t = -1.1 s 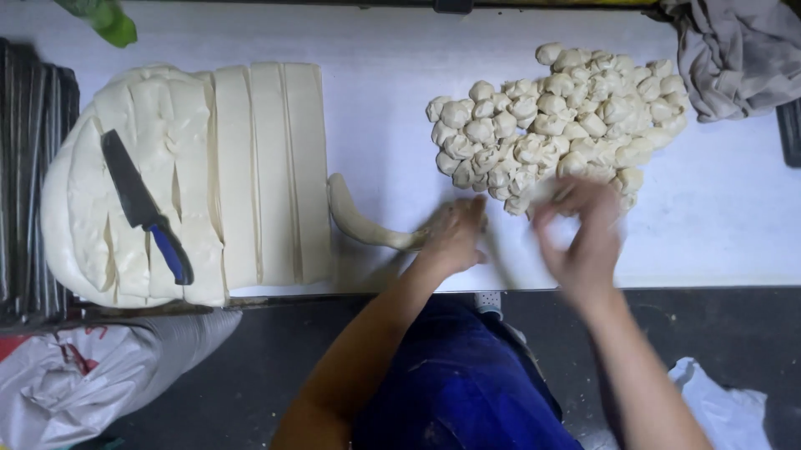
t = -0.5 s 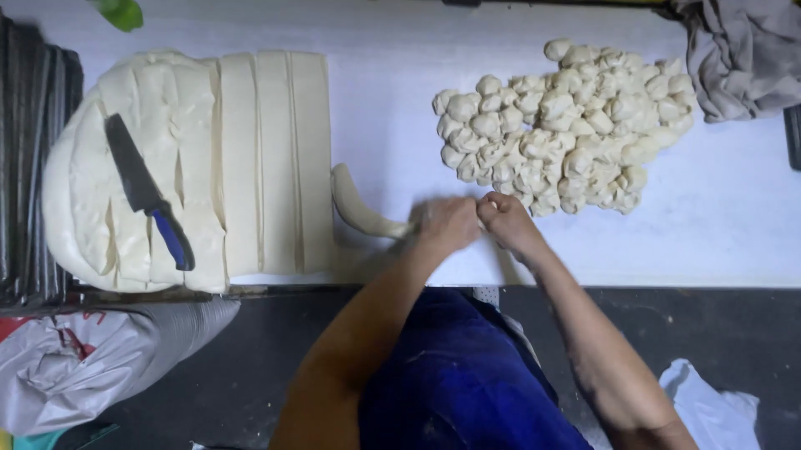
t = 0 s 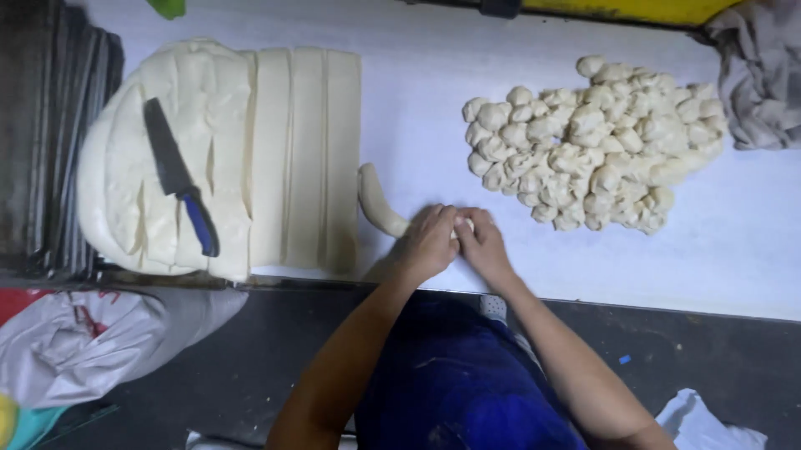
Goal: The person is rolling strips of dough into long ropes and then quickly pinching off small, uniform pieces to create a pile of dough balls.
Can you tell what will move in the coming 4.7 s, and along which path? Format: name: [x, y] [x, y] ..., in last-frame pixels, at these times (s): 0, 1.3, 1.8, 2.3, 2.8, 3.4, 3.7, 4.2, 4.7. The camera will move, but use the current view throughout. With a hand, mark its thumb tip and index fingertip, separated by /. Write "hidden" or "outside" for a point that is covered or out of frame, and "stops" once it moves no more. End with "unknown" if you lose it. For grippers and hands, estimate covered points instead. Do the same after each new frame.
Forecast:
rope of dough: [396, 225] [389, 212] [430, 193] [450, 218] [407, 210] [401, 199] [442, 213] [446, 209] [423, 210]
left hand: [460, 237]/[456, 220] [485, 193]/[473, 197] [455, 192]/[429, 199] [483, 240]/[481, 206] [455, 234]/[462, 208] [487, 202]/[480, 193] [437, 247]/[458, 197] [451, 240]/[458, 188] [454, 231]/[462, 200]
right hand: [466, 211]/[464, 211] [466, 256]/[455, 262] [465, 226]/[464, 200] [505, 231]/[515, 201] [478, 206]/[472, 217] [404, 299]/[407, 294] [504, 212]/[519, 188] [476, 233]/[498, 202] [476, 197]/[472, 209]

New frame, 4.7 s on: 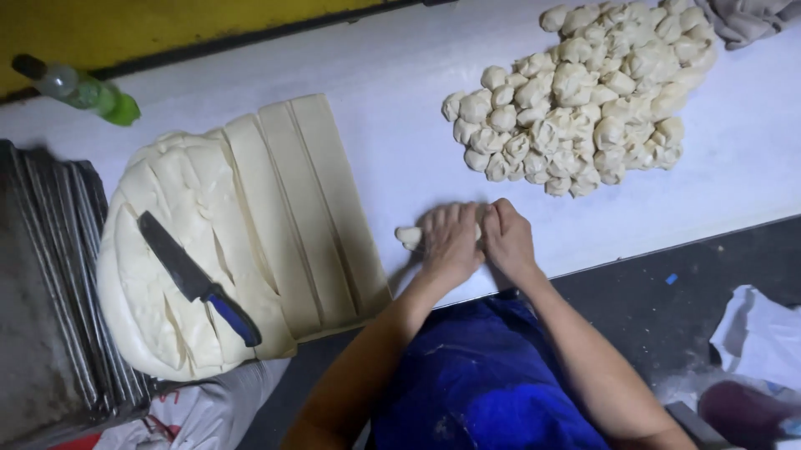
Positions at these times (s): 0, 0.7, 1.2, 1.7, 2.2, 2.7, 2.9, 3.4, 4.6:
rope of dough: [441, 235] [438, 229] [416, 227] [428, 232] [409, 201] [429, 234] [421, 218] [404, 180] [427, 213]
small dough ball: hidden hidden hidden hidden [454, 263] [449, 158] stops
left hand: [478, 245]/[475, 213] [464, 230]/[454, 213] [473, 207]/[468, 213] [435, 243]/[429, 219] [447, 200]/[434, 195] [422, 246]/[418, 223] [436, 253]/[433, 214] [411, 190]/[400, 191] [416, 207]/[418, 214]
right hand: [489, 207]/[487, 217] [500, 181]/[503, 169] [477, 237]/[474, 242] [436, 213]/[436, 219] [438, 281]/[440, 265] [433, 234]/[434, 219] [447, 211]/[445, 220] [421, 307]/[420, 297] [426, 247]/[428, 250]

